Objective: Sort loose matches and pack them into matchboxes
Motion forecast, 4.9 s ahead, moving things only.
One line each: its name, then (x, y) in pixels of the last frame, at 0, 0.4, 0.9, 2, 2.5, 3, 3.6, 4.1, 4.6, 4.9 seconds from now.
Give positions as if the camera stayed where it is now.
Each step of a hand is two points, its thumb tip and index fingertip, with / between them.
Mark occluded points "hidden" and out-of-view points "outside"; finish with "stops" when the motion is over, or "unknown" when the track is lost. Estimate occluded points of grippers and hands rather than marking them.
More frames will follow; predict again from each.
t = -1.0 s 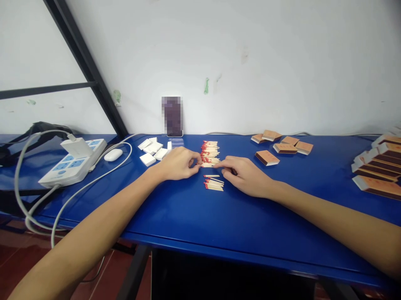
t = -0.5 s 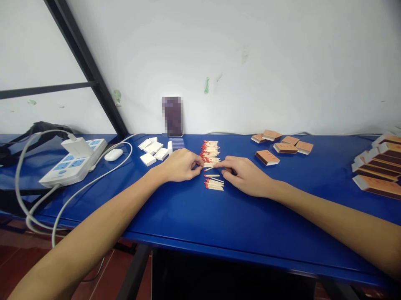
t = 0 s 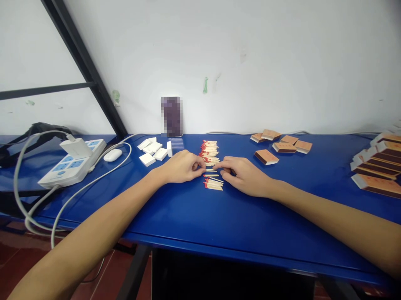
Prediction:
left hand: (203, 171)/(204, 174) (197, 165)/(198, 165) (197, 168)/(199, 169) (211, 170)/(199, 174) (199, 165)/(200, 166) (198, 167)/(201, 166) (206, 174)/(208, 177) (202, 167)/(207, 167) (202, 168)/(207, 169) (200, 170)/(206, 171)

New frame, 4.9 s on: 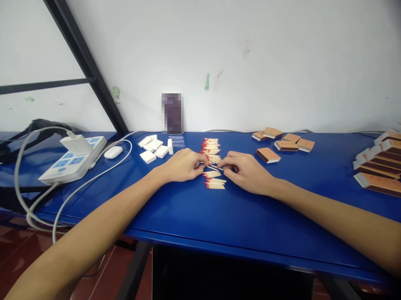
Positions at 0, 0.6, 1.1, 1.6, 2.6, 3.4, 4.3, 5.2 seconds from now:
left hand: (201, 168)/(207, 169) (198, 168)/(205, 171) (199, 173)/(205, 174) (201, 174)/(212, 173) (202, 175)/(212, 176) (197, 164)/(201, 164) stops
right hand: (225, 168)/(218, 171) (226, 163)/(214, 167) (229, 175)/(218, 170) (226, 178)/(218, 172) (224, 171)/(220, 173) (223, 164)/(220, 165) (220, 167)/(220, 169) (224, 169)/(222, 170)

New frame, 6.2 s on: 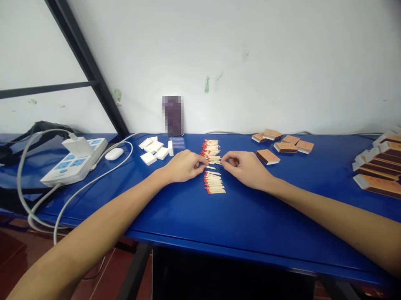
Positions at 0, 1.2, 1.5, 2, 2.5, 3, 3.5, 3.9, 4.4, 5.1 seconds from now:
left hand: (204, 167)/(208, 169) (201, 165)/(205, 164) (200, 165)/(204, 165) (203, 170)/(210, 172) (201, 165)/(207, 163) (201, 165)/(208, 164) (202, 168)/(208, 170) (203, 170)/(210, 172) (200, 163)/(203, 162) (201, 164)/(203, 164)

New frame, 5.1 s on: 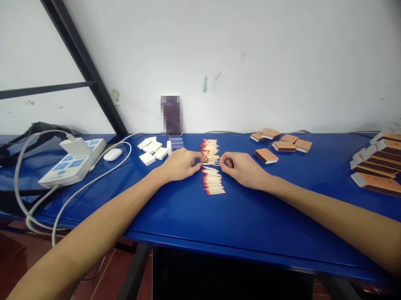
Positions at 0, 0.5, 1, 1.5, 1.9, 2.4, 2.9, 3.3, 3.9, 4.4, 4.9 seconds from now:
bunch of red-tipped matches: (213, 182) (213, 182) (213, 182) (213, 182) (213, 183) (215, 185) (215, 186) (217, 189) stops
left hand: (200, 164)/(202, 164) (201, 164)/(198, 165) (198, 165)/(204, 167) (199, 164)/(203, 166) (200, 165)/(207, 167) (201, 168)/(209, 172) (205, 170)/(209, 174) (207, 175)/(210, 176) (199, 163)/(202, 163) (202, 168)/(203, 170) (201, 165)/(206, 163)
right hand: (222, 166)/(224, 168) (220, 166)/(222, 169) (218, 168)/(215, 173) (218, 170)/(212, 172) (218, 171)/(210, 172) (222, 169)/(214, 171) (221, 172)/(217, 175) (221, 173)/(218, 179) (223, 163)/(224, 167) (221, 165)/(223, 168) (219, 170)/(219, 173)

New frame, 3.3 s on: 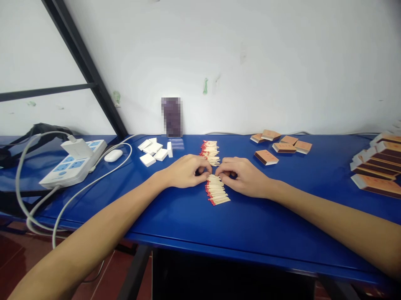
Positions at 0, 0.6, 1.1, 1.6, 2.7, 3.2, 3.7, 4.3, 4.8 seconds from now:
left hand: (207, 176)/(210, 177) (199, 164)/(202, 164) (202, 169)/(204, 171) (201, 166)/(206, 164) (201, 167)/(207, 167) (202, 167)/(206, 167) (203, 167)/(205, 169) stops
right hand: (221, 175)/(218, 180) (223, 164)/(224, 168) (221, 166)/(223, 169) (219, 171)/(219, 174) (222, 165)/(216, 165) stops

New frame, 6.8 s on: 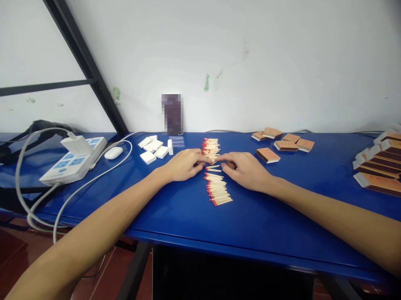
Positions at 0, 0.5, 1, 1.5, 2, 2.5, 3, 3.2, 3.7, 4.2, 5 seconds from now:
bunch of red-tipped matches: (217, 189) (217, 189) (217, 189) (217, 189) (217, 189) (217, 189) (217, 189) (217, 188) (214, 184) (213, 178) (213, 179)
left hand: (203, 163)/(213, 164) (202, 163)/(213, 162) (203, 164)/(213, 162) (201, 163)/(210, 161) (202, 164)/(211, 163) (204, 164)/(211, 163) (203, 165)/(211, 167) (206, 170)/(210, 171) (218, 204)/(212, 176) (209, 186)/(205, 179) (177, 151)/(178, 141)
right hand: (225, 164)/(214, 161) (224, 165)/(214, 161) (225, 165)/(215, 163) (225, 165)/(217, 162) (225, 165)/(218, 165) (223, 162)/(223, 164) (218, 163)/(220, 170) (217, 169)/(219, 172) (219, 200)/(215, 177) (217, 185)/(213, 177) (216, 185)/(207, 179)

